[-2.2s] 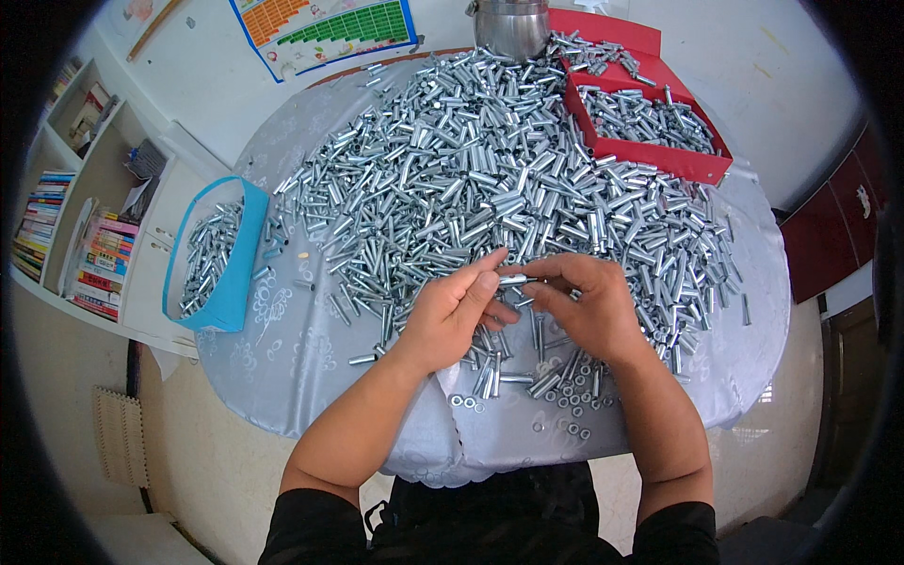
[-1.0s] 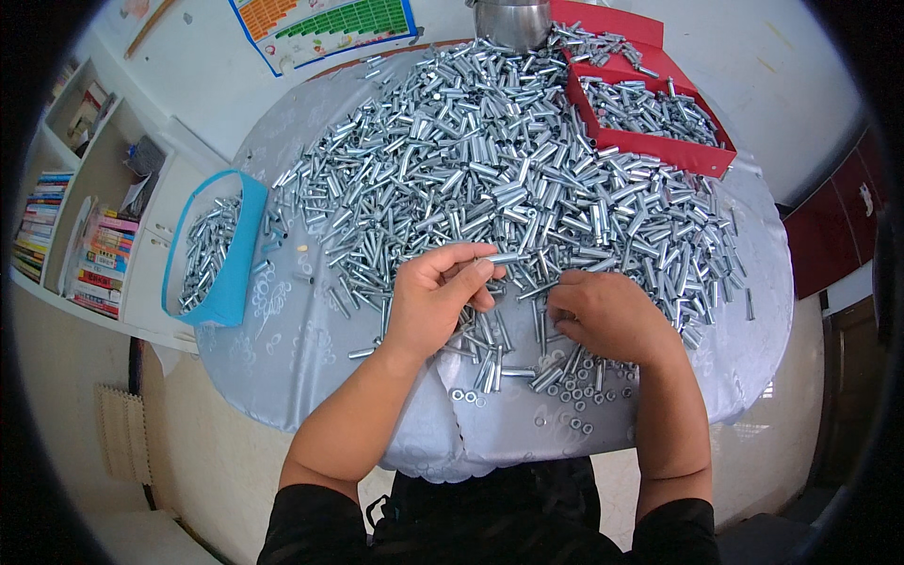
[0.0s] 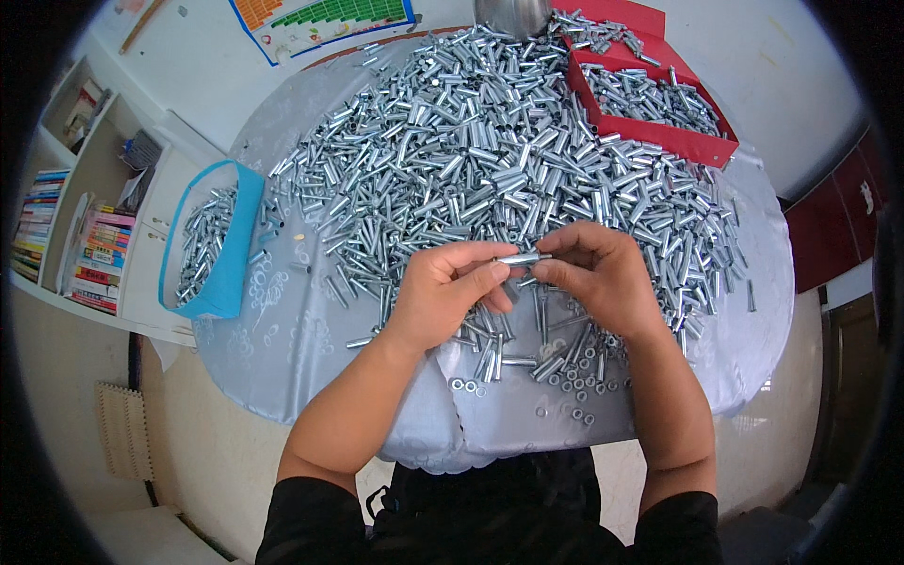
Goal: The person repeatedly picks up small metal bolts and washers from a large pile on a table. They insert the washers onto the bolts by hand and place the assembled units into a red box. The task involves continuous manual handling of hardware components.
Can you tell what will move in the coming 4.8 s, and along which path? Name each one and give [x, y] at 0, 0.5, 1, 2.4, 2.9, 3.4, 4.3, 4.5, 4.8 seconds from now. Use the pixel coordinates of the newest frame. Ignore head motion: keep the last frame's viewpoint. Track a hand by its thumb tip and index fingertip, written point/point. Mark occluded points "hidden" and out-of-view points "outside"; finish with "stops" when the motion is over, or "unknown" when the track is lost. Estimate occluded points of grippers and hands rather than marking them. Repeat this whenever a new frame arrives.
silver bolt with sleeve: [518, 258] [515, 251] [501, 241] [516, 252] [518, 257] [504, 243] [515, 249] [517, 254] [520, 260]
flat metal washer: [540, 257] [535, 250] [519, 237] [535, 250] [536, 255] [522, 240] [534, 248] [538, 252] [541, 258]
left hand: [500, 269]/[512, 252] [494, 258]/[507, 243] [482, 250]/[493, 234] [496, 261]/[506, 245] [497, 264]/[510, 249] [483, 250]/[497, 236] [494, 260]/[506, 243] [495, 264]/[507, 246] [500, 268]/[512, 251]
right hand: [541, 270]/[541, 252] [545, 264]/[546, 254] [592, 305]/[594, 307] [553, 260]/[557, 251] [547, 270]/[550, 251] [585, 315]/[572, 297] [552, 261]/[549, 244] [550, 261]/[548, 249] [550, 260]/[552, 269]

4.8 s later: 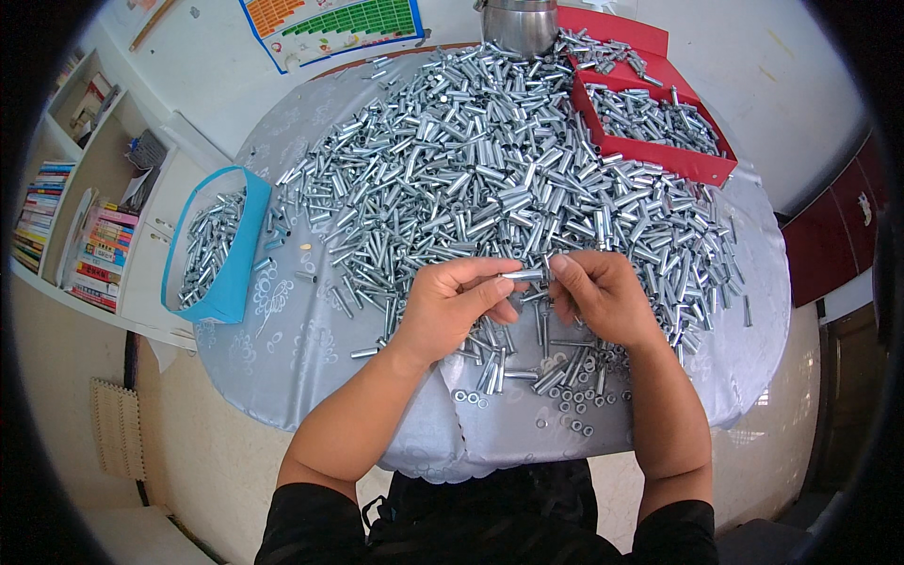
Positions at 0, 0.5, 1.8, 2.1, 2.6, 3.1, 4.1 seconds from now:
right hand: [553, 276]/[554, 284] [553, 271]/[554, 278] [544, 282]/[545, 282] [545, 273]/[545, 273] [556, 289]/[553, 291] [638, 203]/[607, 215] [506, 327]/[485, 305]

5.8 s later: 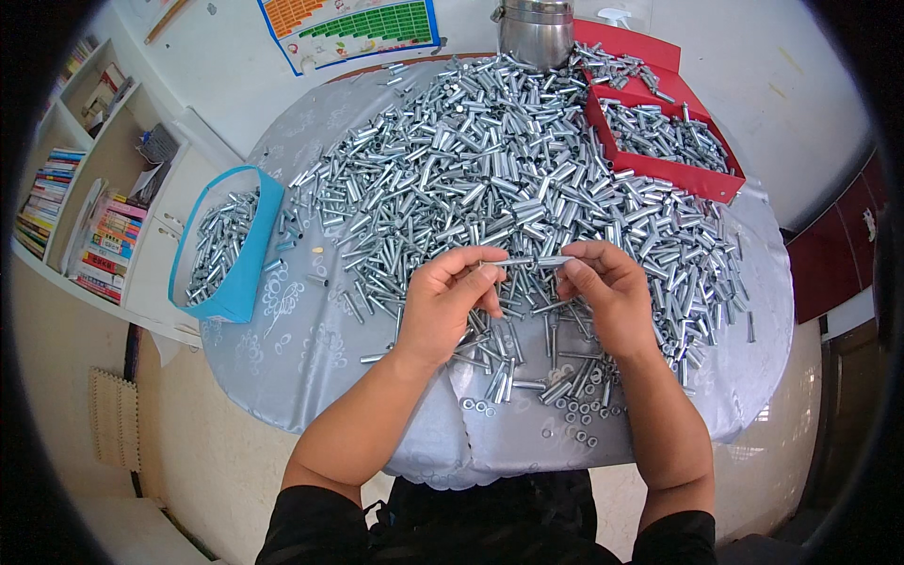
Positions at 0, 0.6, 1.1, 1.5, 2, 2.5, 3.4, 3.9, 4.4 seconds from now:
silver threaded bolt: [506, 263] [523, 284] [515, 268] [515, 268] [520, 274] [524, 277] [517, 272] [504, 260] [509, 263]
silver metal sleeve: [552, 261] [540, 278] [519, 267] [518, 269] [523, 274] [527, 277] [521, 271] [508, 258] [513, 261]
flat metal washer: hidden hidden hidden hidden hidden [565, 278] [543, 270] [527, 253] [532, 257]
left hand: [491, 270]/[502, 256] [514, 287]/[529, 272] [499, 275]/[506, 261] [500, 275]/[505, 263] [503, 280]/[511, 267] [507, 284]/[514, 270] [505, 284]/[511, 266] [492, 270]/[497, 255] [497, 273]/[501, 257]
right hand: [569, 265]/[563, 255] [559, 278]/[556, 277] [559, 282]/[567, 293] [580, 365]/[574, 363] [577, 369]/[574, 363] [573, 287]/[576, 283] [555, 298]/[557, 287] [538, 340]/[538, 333] [530, 333]/[529, 327]

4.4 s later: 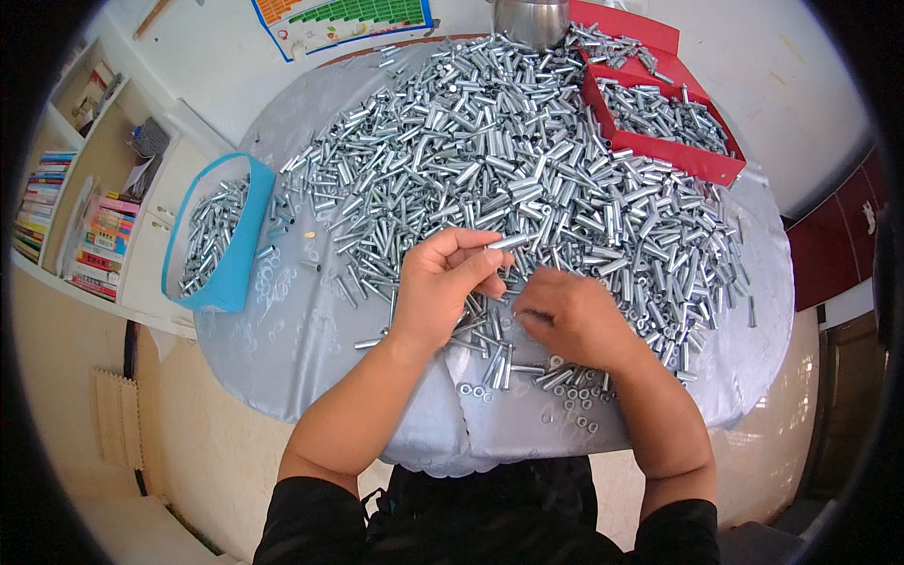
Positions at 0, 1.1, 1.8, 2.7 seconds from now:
silver threaded bolt: [506, 243] [526, 269] [525, 263] [522, 260]
silver metal sleeve: [510, 242] [530, 269] [527, 263] [525, 260]
flat metal washer: [530, 237] [550, 268] [547, 260] [546, 259]
left hand: [493, 254]/[497, 237] [511, 279]/[519, 264] [509, 274]/[517, 259] [509, 269]/[515, 253]
right hand: [528, 316]/[526, 310] [552, 274]/[555, 268] [591, 312]/[596, 303] [563, 269]/[558, 243]

